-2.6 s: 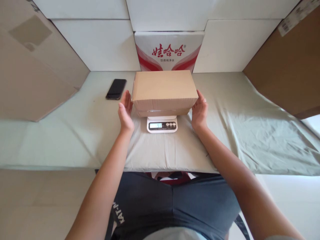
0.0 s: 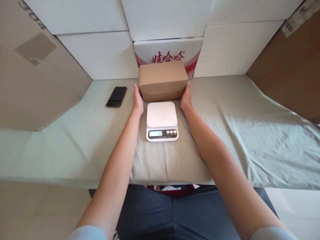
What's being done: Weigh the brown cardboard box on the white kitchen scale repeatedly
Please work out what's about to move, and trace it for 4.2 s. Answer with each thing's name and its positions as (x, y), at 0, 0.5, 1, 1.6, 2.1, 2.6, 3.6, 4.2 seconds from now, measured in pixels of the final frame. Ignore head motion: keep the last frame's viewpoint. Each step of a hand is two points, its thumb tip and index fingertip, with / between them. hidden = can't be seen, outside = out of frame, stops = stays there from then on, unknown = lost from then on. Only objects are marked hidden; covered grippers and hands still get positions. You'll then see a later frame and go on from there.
brown cardboard box: (163, 81) (162, 85) (162, 85) (162, 85) (163, 84) (162, 91) (161, 100) (162, 101)
left hand: (133, 82)/(146, 84) (135, 86)/(145, 85) (130, 87)/(137, 83) (130, 87)/(140, 84) (133, 87)/(146, 86) (119, 114)/(137, 99) (122, 122)/(137, 108) (118, 125)/(138, 108)

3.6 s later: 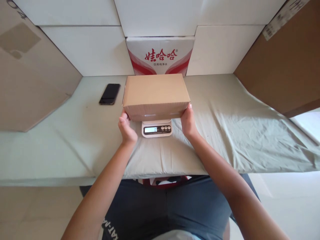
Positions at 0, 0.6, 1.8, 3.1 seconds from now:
left hand: (118, 119)/(132, 105) (114, 121)/(133, 105) (102, 110)/(118, 96) (109, 112)/(129, 97)
right hand: (191, 102)/(178, 92) (190, 102)/(177, 94) (196, 100)/(186, 92) (194, 102)/(182, 94)

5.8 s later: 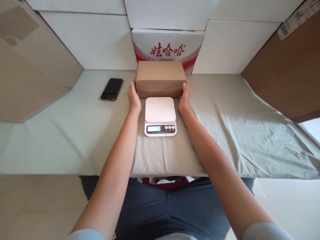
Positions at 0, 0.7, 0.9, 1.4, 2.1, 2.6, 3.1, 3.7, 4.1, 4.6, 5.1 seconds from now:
brown cardboard box: (161, 79) (160, 79) (160, 79) (158, 64) (161, 91) (162, 92) stops
left hand: (129, 80)/(138, 80) (131, 80)/(142, 82) (131, 80)/(142, 83) (111, 81)/(132, 78) (119, 112)/(136, 103) (121, 111)/(139, 104) (122, 111)/(138, 102) (122, 111)/(137, 102) (122, 111)/(137, 100) (122, 111)/(135, 100) (120, 111)/(133, 99)
right hand: (184, 83)/(182, 76) (183, 83)/(178, 80) (182, 83)/(178, 80) (192, 80)/(183, 70) (188, 109)/(186, 95) (189, 109)/(186, 96) (188, 110)/(186, 96) (188, 110)/(186, 98) (188, 111)/(186, 98) (189, 109)/(186, 96) (196, 106)/(193, 93)

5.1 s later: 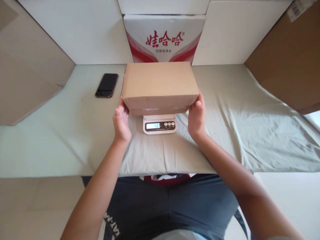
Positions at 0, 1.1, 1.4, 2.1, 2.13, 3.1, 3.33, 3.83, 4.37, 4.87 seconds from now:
brown cardboard box: (160, 88) (160, 88) (160, 88) (160, 88) (160, 88) (160, 88) (160, 88) (159, 88) (159, 50) (160, 70)
left hand: (114, 108)/(130, 94) (113, 107)/(130, 95) (113, 107)/(130, 95) (113, 107)/(131, 97) (113, 107)/(131, 97) (112, 107)/(131, 96) (115, 106)/(132, 96) (117, 106)/(135, 95) (100, 58)/(132, 62) (124, 73)/(139, 74)
right hand: (197, 100)/(193, 86) (197, 98)/(189, 90) (197, 98)/(188, 89) (196, 98)/(186, 92) (196, 98)/(186, 92) (193, 97)/(184, 94) (195, 97)/(183, 95) (194, 98)/(181, 96) (198, 66)/(182, 62) (185, 73)/(179, 68)

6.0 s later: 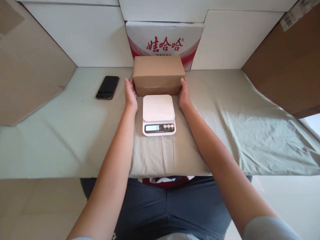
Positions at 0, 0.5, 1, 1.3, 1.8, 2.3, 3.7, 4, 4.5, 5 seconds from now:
brown cardboard box: (158, 75) (158, 75) (158, 75) (158, 75) (159, 75) (157, 64) (161, 90) stops
left hand: (122, 79)/(137, 75) (122, 78)/(134, 74) (123, 79)/(136, 75) (125, 77)/(138, 76) (126, 79)/(139, 78) (118, 69)/(135, 70) (119, 109)/(135, 98) stops
right hand: (182, 78)/(179, 72) (183, 79)/(181, 72) (182, 80)/(178, 73) (181, 79)/(178, 73) (180, 79)/(176, 74) (183, 72)/(177, 66) (186, 106)/(184, 92) stops

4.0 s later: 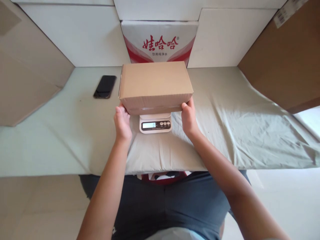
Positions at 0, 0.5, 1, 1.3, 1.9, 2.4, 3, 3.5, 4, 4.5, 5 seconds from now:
left hand: (114, 106)/(130, 96) (114, 105)/(131, 96) (115, 105)/(131, 96) (115, 105)/(131, 95) (115, 105)/(131, 96) (112, 106)/(128, 95) (96, 106)/(115, 91) (100, 100)/(120, 91) stops
right hand: (181, 103)/(180, 89) (180, 103)/(180, 89) (180, 103)/(180, 88) (180, 102)/(179, 88) (181, 102)/(179, 89) (183, 102)/(183, 87) (193, 98)/(190, 87) (194, 97)/(188, 89) (193, 97)/(187, 91) stops

